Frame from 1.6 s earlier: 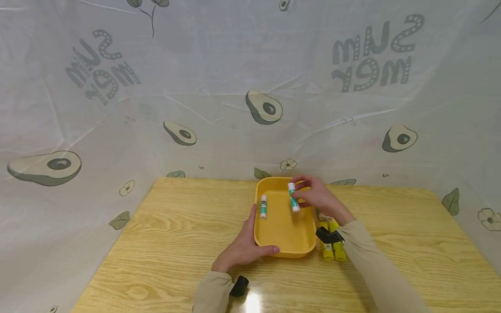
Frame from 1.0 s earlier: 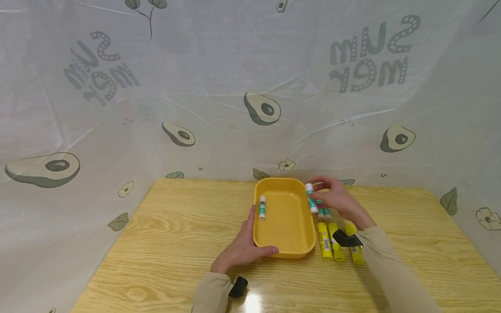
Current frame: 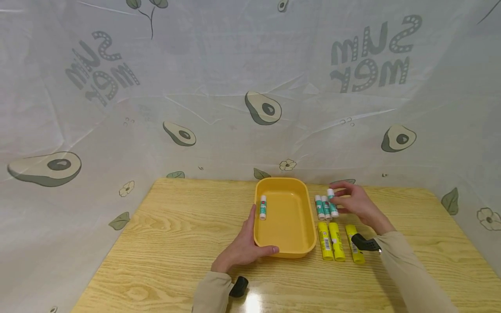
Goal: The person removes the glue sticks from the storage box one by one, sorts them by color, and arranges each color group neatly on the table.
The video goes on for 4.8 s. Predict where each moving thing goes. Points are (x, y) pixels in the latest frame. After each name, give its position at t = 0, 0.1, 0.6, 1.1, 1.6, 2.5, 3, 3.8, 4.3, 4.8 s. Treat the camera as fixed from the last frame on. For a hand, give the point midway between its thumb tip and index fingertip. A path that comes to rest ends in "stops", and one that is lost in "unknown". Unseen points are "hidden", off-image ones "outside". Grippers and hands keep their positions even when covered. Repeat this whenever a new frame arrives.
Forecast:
right hand: (333, 194) (334, 195) (338, 198) (339, 200) (337, 201) (336, 201) (339, 197) (333, 184) (319, 181) (304, 182)

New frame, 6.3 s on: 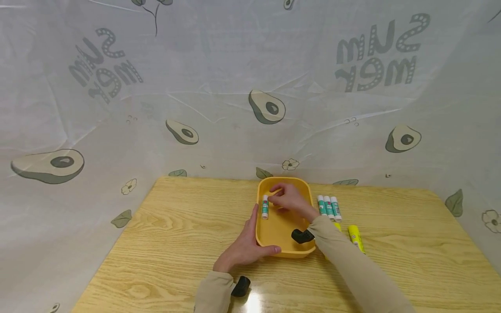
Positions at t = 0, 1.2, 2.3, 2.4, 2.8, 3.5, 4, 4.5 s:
green and white glue stick: (265, 207) (268, 207) (273, 210) (274, 210) (277, 205) (289, 201) (301, 199) (308, 201)
right hand: (274, 196) (272, 203) (274, 202) (275, 202) (277, 198) (289, 193) (300, 190) (309, 192)

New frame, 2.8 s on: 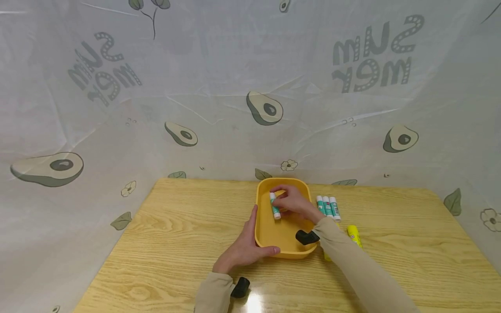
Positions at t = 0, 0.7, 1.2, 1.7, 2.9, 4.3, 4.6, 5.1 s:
green and white glue stick: (276, 206) (287, 201) (299, 199) (306, 201) (335, 205) (344, 209) stops
right hand: (276, 199) (288, 193) (299, 190) (308, 192) (336, 195) (346, 201) stops

